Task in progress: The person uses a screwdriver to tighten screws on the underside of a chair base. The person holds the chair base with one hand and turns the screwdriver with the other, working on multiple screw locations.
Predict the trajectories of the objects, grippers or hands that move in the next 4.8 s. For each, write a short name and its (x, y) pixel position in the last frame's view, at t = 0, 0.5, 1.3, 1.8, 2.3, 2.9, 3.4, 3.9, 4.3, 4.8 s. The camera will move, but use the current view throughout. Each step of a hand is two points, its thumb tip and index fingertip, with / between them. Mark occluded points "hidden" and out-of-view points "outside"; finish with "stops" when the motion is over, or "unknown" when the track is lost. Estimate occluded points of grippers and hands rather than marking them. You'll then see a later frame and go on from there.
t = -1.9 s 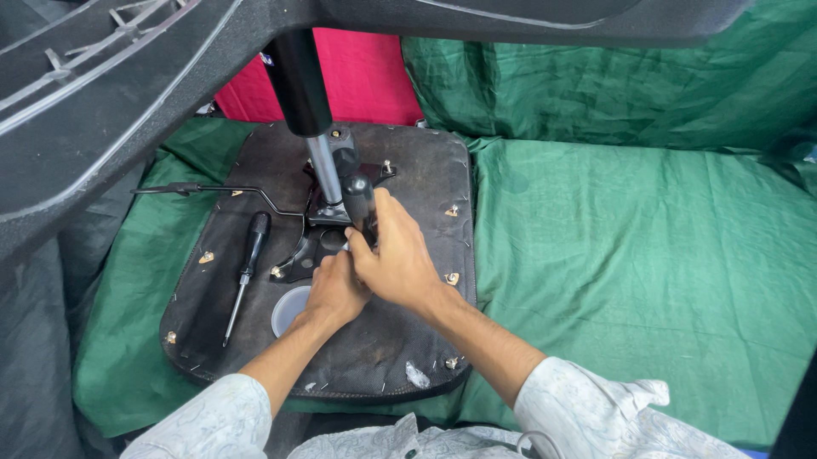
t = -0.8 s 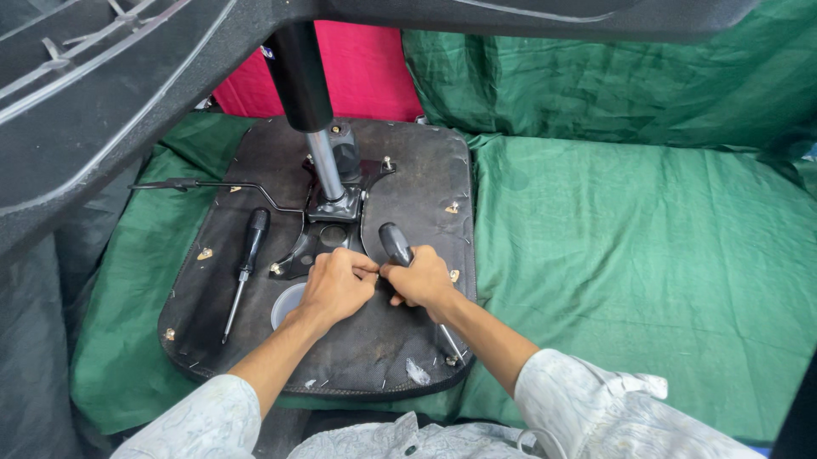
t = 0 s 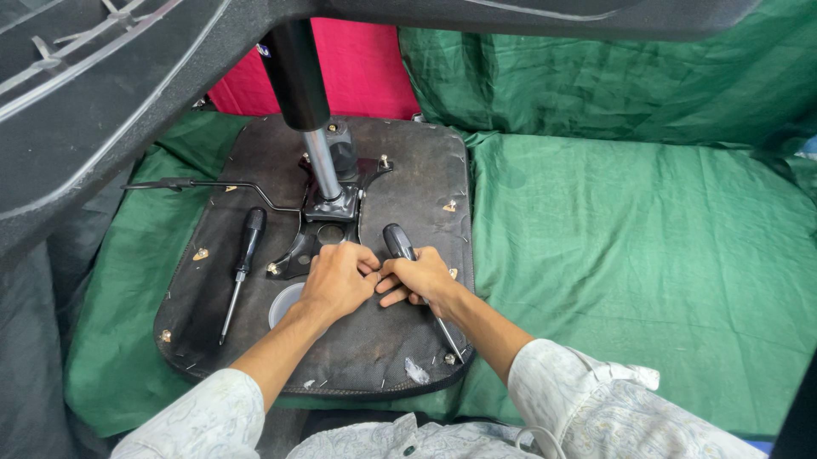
black-handled screwdriver: (405, 256) (406, 255) (465, 213) (481, 198) (481, 199) (463, 199) (456, 199) (441, 214) (444, 201) (469, 240)
left hand: (376, 273)/(375, 263) (374, 275)/(366, 272) (421, 292)/(419, 267) (452, 269)/(448, 262) (455, 269)/(452, 261) (454, 269)/(449, 263) (455, 270)/(449, 260) (445, 267)/(440, 265) (455, 268)/(445, 261) (449, 267)/(451, 258)
right hand: (386, 269)/(384, 274) (386, 269)/(383, 275) (450, 203)/(451, 195) (459, 193)/(460, 195) (458, 194)/(459, 203) (433, 196)/(449, 218) (417, 191)/(444, 207) (414, 224)/(459, 225) (433, 212)/(447, 216) (464, 250)/(461, 248)

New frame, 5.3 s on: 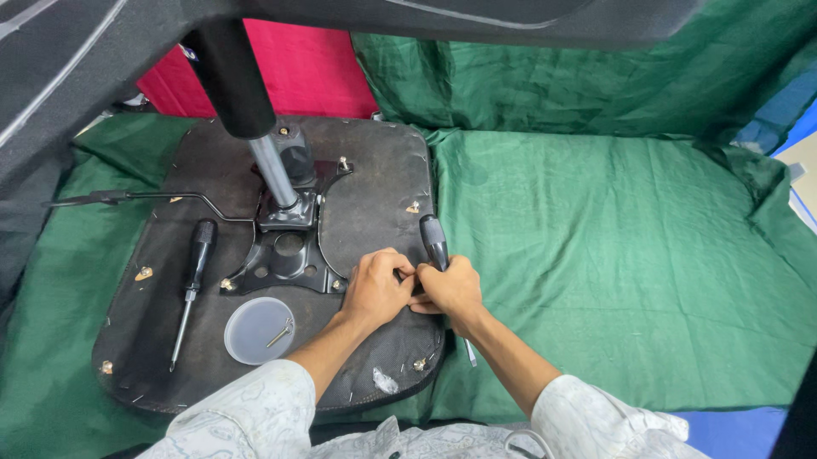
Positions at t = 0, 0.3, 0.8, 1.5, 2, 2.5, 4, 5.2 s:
black-handled screwdriver: (439, 255) (438, 255) (435, 254) (436, 254) (436, 254) (437, 255) (439, 254) (459, 212)
right hand: (423, 268)/(422, 276) (419, 265)/(421, 278) (418, 266)/(419, 277) (419, 265)/(420, 277) (419, 264)/(422, 274) (419, 264)/(420, 278) (421, 263)/(420, 276) (427, 201)/(447, 208)

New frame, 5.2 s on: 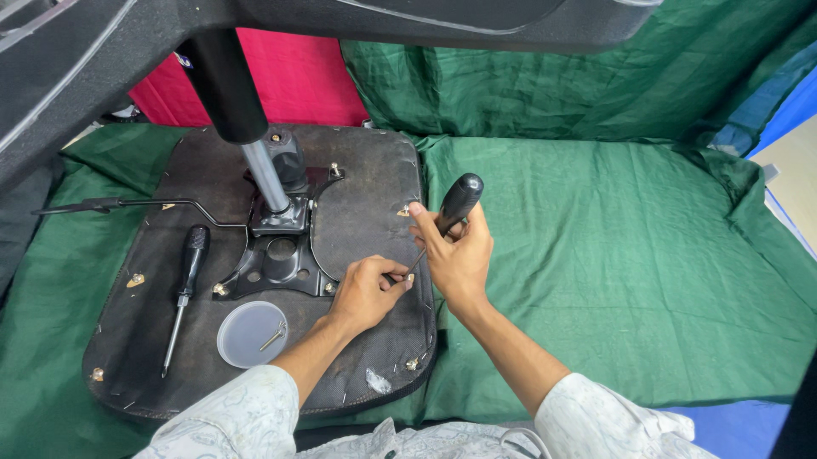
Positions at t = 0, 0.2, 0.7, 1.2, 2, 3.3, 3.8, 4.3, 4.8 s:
black-handled screwdriver: (448, 217) (449, 220) (441, 210) (429, 213) (412, 229) (433, 269) (433, 270) (431, 271) (455, 237)
right hand: (417, 206)/(437, 212) (422, 214)/(435, 206) (430, 227)/(436, 200) (416, 229)/(425, 208) (391, 241)/(400, 228) (413, 280)/(417, 283) (419, 274)/(416, 284) (415, 272)/(414, 280) (442, 237)/(441, 243)

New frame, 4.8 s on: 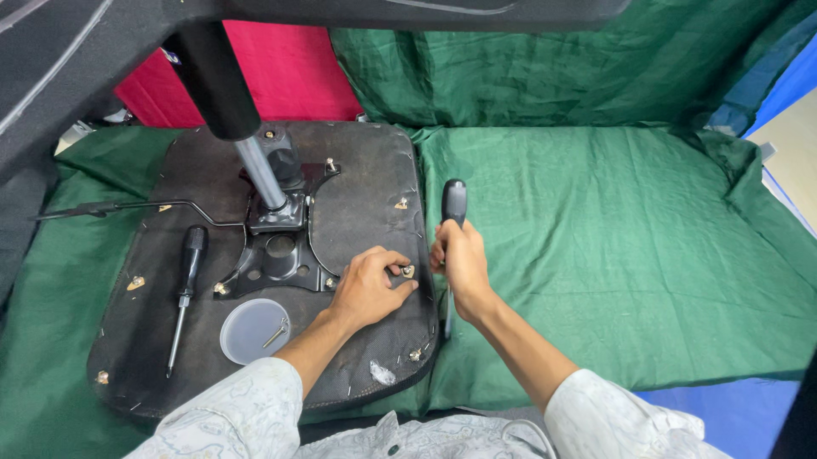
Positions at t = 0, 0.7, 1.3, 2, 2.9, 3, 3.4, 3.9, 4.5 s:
black-handled screwdriver: (452, 227) (446, 206) (434, 207) (419, 203) (430, 260) (430, 259) (432, 260) (432, 264) (427, 268)
left hand: (412, 286)/(407, 265) (410, 274)/(403, 265) (409, 273)/(404, 266) (410, 273)/(403, 266) (403, 274)/(405, 267) (403, 275)/(404, 269) (406, 274)/(397, 273) (400, 266)/(401, 261) (397, 272)/(402, 268)
right hand: (439, 228)/(438, 234) (433, 210)/(434, 195) (418, 216)/(424, 200) (403, 220)/(414, 206) (410, 269)/(414, 269) stops

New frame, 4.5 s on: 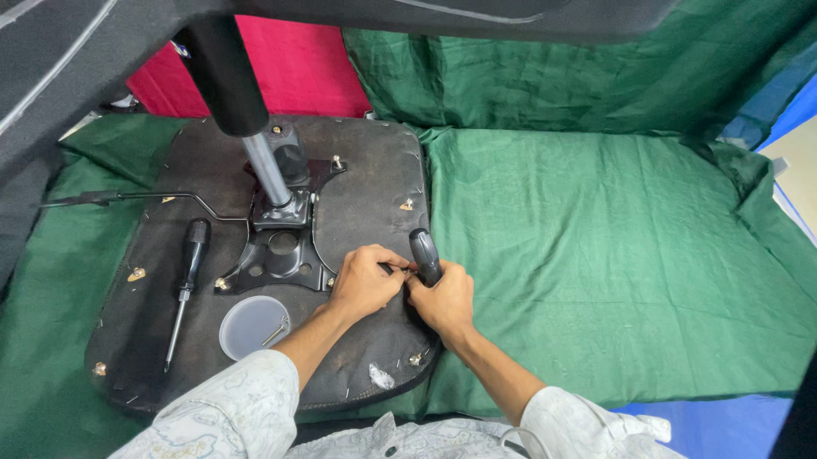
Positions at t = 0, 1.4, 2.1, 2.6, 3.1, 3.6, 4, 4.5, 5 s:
black-handled screwdriver: (430, 269) (449, 202) (446, 207) (435, 208) (418, 211) (419, 201) (439, 199) (424, 258) (428, 263)
right hand: (410, 274)/(414, 270) (422, 203)/(433, 200) (432, 218)/(431, 207) (428, 229)/(422, 218) (399, 225)/(419, 216) (403, 219)/(403, 214) (420, 211)/(415, 202) (409, 270)/(416, 262) (401, 269)/(417, 273)

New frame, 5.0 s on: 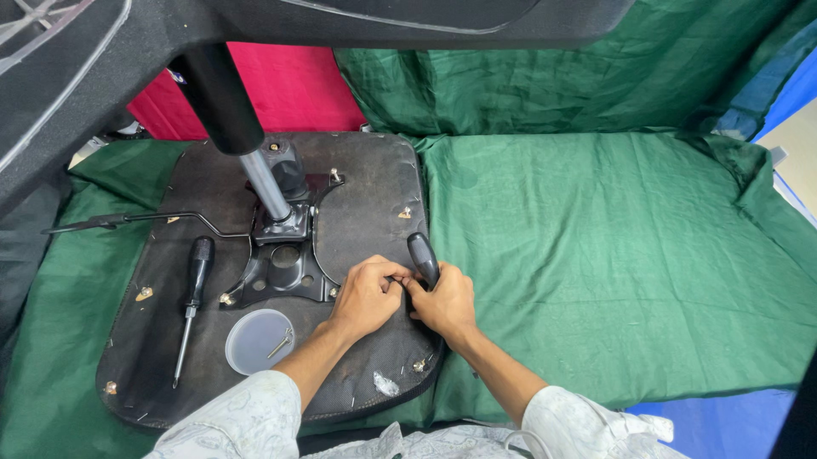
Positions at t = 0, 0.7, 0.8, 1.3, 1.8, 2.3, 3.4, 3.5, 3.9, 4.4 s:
black-handled screwdriver: (428, 270) (431, 273) (430, 273) (427, 271) (434, 234) (420, 219) (417, 217) (414, 222) (401, 223) (429, 225)
left hand: (396, 283)/(407, 275) (406, 284)/(407, 275) (407, 284)/(407, 276) (408, 284)/(406, 276) (408, 287)/(407, 279) (413, 284)/(409, 274) stops
right hand: (402, 278)/(418, 281) (416, 279)/(416, 277) (417, 279)/(416, 277) (416, 279)/(418, 274) (416, 232)/(432, 233) (394, 214)/(419, 212) (404, 229)/(411, 215) (402, 234)/(407, 218) (390, 237)/(407, 229) (408, 235)/(414, 228)

